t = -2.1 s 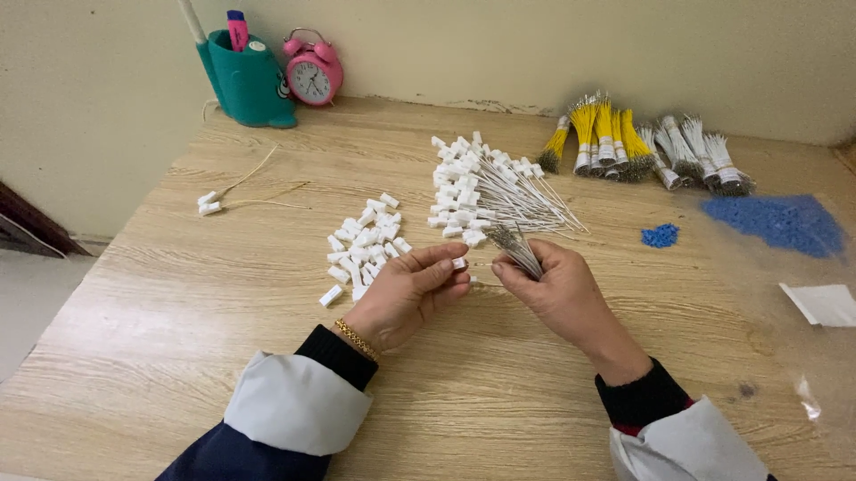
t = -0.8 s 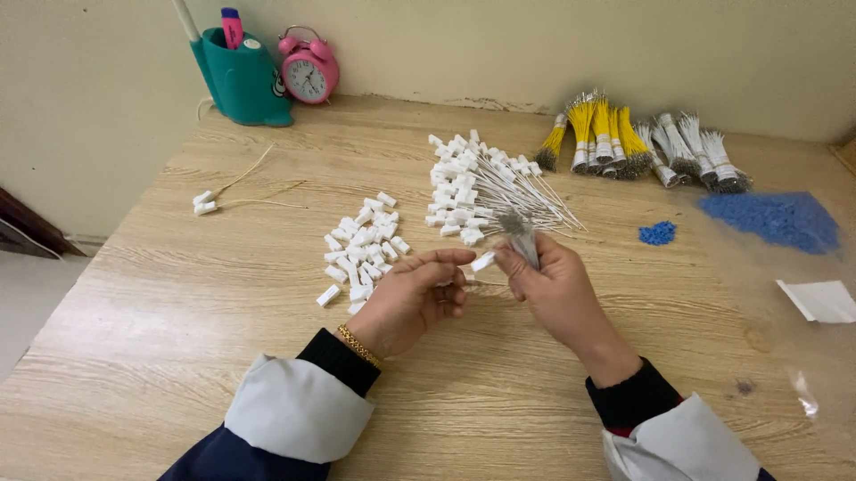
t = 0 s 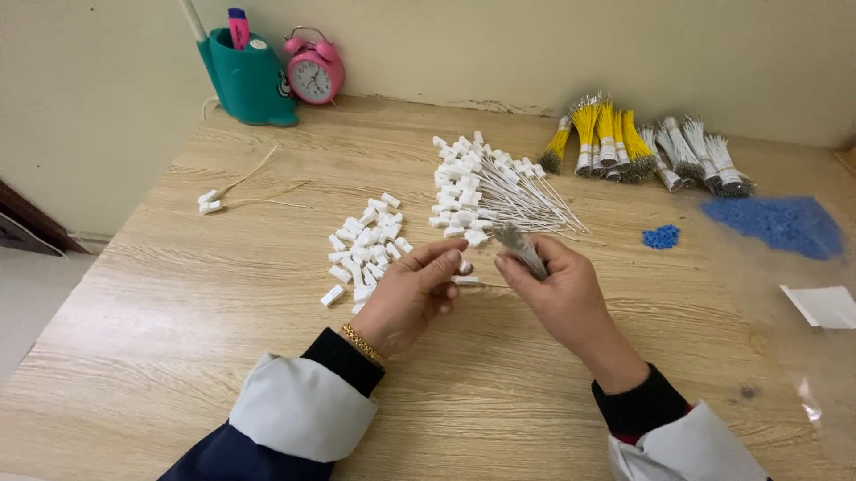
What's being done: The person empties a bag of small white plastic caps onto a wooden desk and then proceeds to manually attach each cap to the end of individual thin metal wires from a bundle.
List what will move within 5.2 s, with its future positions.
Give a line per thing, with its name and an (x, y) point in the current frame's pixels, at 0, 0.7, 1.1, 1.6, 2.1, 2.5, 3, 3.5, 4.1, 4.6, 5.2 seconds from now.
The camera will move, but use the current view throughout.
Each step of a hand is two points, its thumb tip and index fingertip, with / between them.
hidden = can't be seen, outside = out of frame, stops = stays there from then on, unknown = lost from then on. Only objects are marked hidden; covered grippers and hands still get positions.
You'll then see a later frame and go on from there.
bundle of thin metal wires: (523, 251) (508, 262) (506, 263) (502, 268) (499, 271) (498, 269) (634, 219) (598, 264) (550, 273) (541, 270) (544, 267)
small white plastic cap: (464, 266) (464, 260) (464, 259) (468, 264) (474, 268) (479, 268) (487, 275) hidden hidden (490, 254) (497, 254)
left hand: (458, 253)/(467, 246) (457, 249)/(456, 250) (458, 250)/(456, 253) (460, 254)/(456, 259) (467, 262)/(461, 266) (470, 262)/(466, 267) (461, 255)/(457, 262) (491, 268)/(472, 259) (502, 262)/(504, 260) (501, 269)/(500, 273) (475, 281)/(482, 250)
right hand: (498, 262)/(506, 262) (494, 271)/(496, 265) (490, 273)/(493, 264) (490, 279)/(487, 270) (490, 286)/(487, 275) (487, 279)/(487, 273) (616, 205)/(598, 214) (578, 251)/(563, 254) (522, 267)/(526, 277) (512, 269)/(520, 296) (521, 273)/(518, 276)

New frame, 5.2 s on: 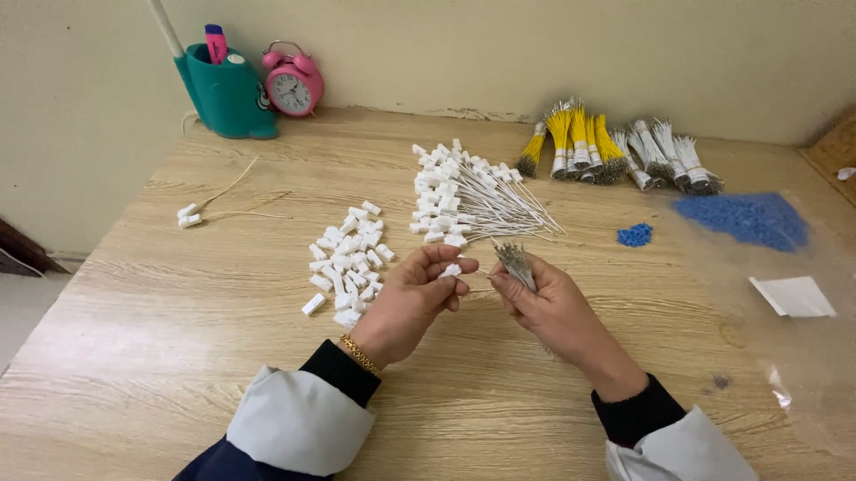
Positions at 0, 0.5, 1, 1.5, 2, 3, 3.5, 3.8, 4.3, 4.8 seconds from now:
bundle of thin metal wires: (518, 267) (520, 268) (522, 268) (521, 272) (524, 272) (520, 275) (515, 278) (508, 282) (501, 283) (581, 247)
small white plastic cap: (451, 271) (460, 280) (448, 270) (466, 276) (465, 275) (467, 277) (470, 281) (475, 286) (475, 288) hidden
left hand: (452, 284)/(458, 254) (463, 286)/(474, 266) (455, 280)/(460, 243) (462, 284)/(476, 264) (458, 279)/(470, 268) (458, 278)/(469, 268) (464, 282)/(473, 272) (467, 284)/(475, 277) (470, 286)/(476, 278) (457, 281)/(462, 270)
right hand: (496, 274)/(493, 277) (488, 277)/(490, 278) (495, 279)/(496, 279) (497, 281)/(498, 274) (504, 282)/(507, 282) (505, 288)/(505, 289) (500, 290)/(499, 288) (494, 293)/(493, 290) (494, 297)/(488, 292) (555, 243)/(546, 258)

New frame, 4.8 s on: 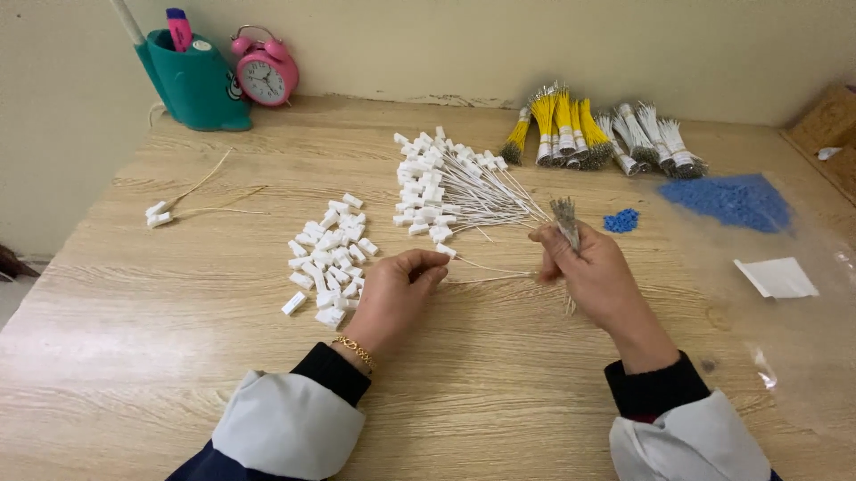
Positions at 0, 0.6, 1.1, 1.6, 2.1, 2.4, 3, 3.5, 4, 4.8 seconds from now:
bundle of thin metal wires: (568, 234) (489, 278) (498, 267) (500, 266) (500, 263) (492, 267) (506, 265) (500, 268) (491, 275) (477, 281)
small white plastic cap: hidden hidden hidden hidden hidden hidden (431, 262) (437, 279) stops
left hand: (443, 273)/(448, 261) (463, 268)/(464, 267) (453, 268)/(454, 272) (448, 267)/(456, 273) (426, 267)/(430, 272) (368, 285)/(371, 271) (421, 264)/(434, 251) (425, 263)/(448, 267) (429, 264)/(450, 274) (434, 261)/(448, 270)
right hand: (541, 231)/(533, 246) (473, 279)/(466, 288) (477, 275)/(478, 283) (475, 279)/(480, 278) (477, 278)/(483, 280) (474, 287)/(476, 289) (477, 276)/(480, 273) (480, 280)/(483, 282) (480, 288)/(481, 285) (467, 295)/(462, 282)

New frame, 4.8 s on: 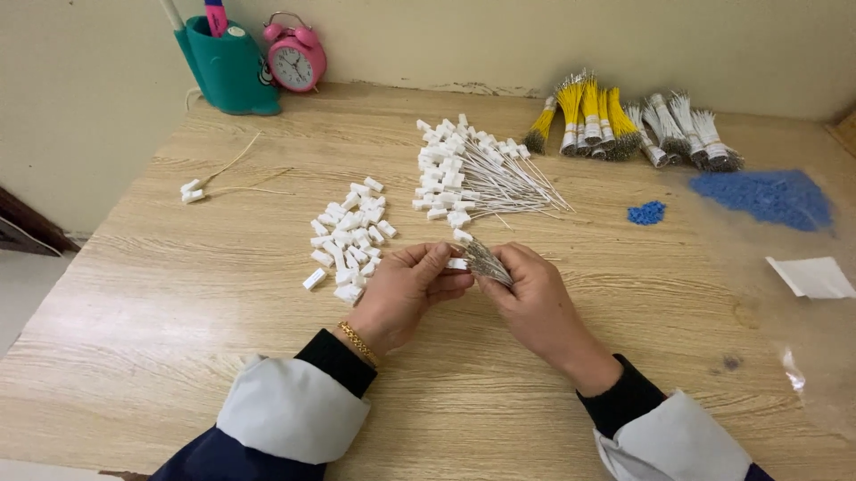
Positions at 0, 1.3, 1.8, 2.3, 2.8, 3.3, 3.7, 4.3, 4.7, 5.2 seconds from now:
bundle of thin metal wires: (490, 265) (504, 253) (507, 249) (503, 253) (517, 246) (514, 249) (511, 253) (499, 258) (494, 257) (545, 230)
small white plastic cap: hidden hidden (383, 302) (390, 305) (448, 256) (450, 263) (457, 268) (458, 269) (460, 268) (457, 262)
left hand: (448, 244)/(462, 254) (461, 251)/(467, 256) (369, 274)/(373, 257) (389, 312)/(392, 301) (450, 266)/(448, 252) (454, 280)/(455, 257) (461, 282)/(460, 260) (466, 278)/(462, 256) (470, 276)/(463, 258) (463, 268)/(461, 248)
right hand: (480, 278)/(475, 265) (482, 260)/(485, 269) (491, 273)/(493, 276) (485, 276)/(487, 281) (494, 266)/(494, 264) (492, 262)/(492, 267) (492, 267)/(497, 272) (481, 271)/(484, 275) (480, 273)/(477, 269) (532, 235)/(527, 254)

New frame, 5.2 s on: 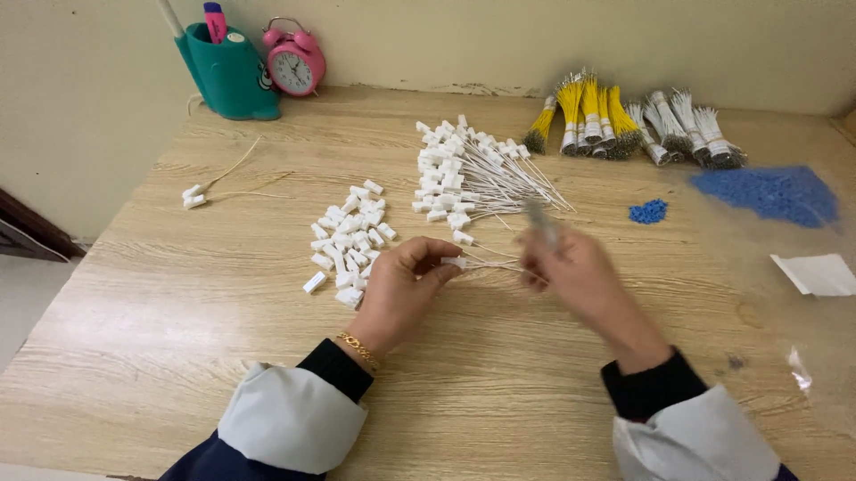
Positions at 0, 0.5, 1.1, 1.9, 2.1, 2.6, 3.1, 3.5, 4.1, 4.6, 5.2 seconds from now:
bundle of thin metal wires: (543, 230) (504, 255) (500, 251) (498, 255) (504, 250) (505, 255) (508, 255) (502, 258) (502, 259) stops
left hand: (461, 270)/(459, 249) (467, 259)/(470, 245) (444, 262)/(445, 247) (387, 284)/(385, 277) (414, 255)/(411, 246) (437, 248)/(446, 243) (438, 247)/(445, 250) (440, 248)/(446, 252) (441, 249)/(448, 253) (448, 251)/(450, 260) (449, 251)/(448, 259)
right hand: (530, 235)/(525, 254) (492, 261)/(486, 279) (488, 263)/(490, 274) (484, 266)/(492, 280) (487, 268)/(487, 269) (479, 265)/(483, 266) (488, 262)/(493, 266) (486, 268)/(488, 265) (485, 272)/(491, 262) (480, 283)/(484, 268) (482, 273)/(480, 274)

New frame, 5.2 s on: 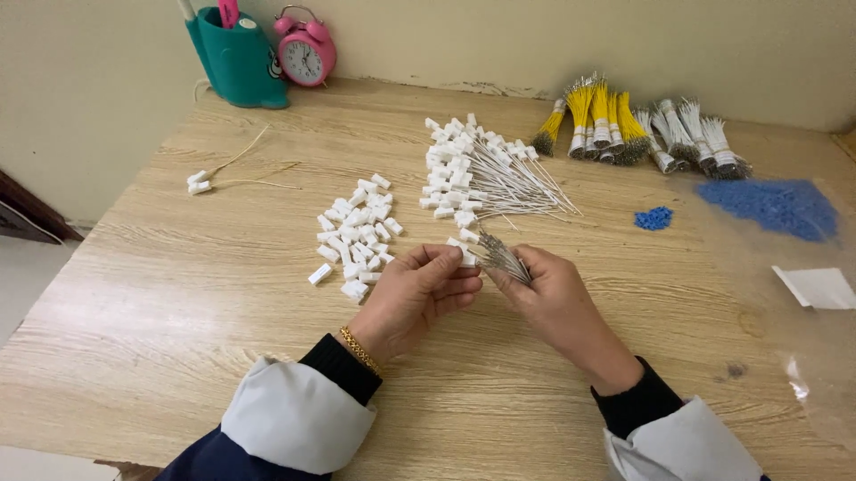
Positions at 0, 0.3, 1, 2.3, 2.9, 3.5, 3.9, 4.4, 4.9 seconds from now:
small white plastic cap: (468, 261) (470, 261) (472, 259) hidden (451, 287) (450, 288) (451, 287) hidden hidden
small white plastic cap: hidden hidden hidden hidden (375, 279) (373, 282) (407, 273) (457, 258) (458, 256)
left hand: (460, 248)/(457, 257) (461, 250)/(459, 257) (464, 250)/(462, 252) (469, 257)/(471, 265) (379, 270)/(378, 245) (375, 295)/(373, 273) (408, 276)/(409, 261) (449, 256)/(450, 246) (448, 258)/(451, 246)
right hand: (492, 271)/(490, 273) (489, 280)/(495, 278) (498, 266)/(493, 273) (483, 265)/(491, 285) (496, 269)/(508, 289) (490, 269)/(497, 288) (493, 270)/(499, 285) (497, 264)/(499, 271) (499, 268)/(503, 272)

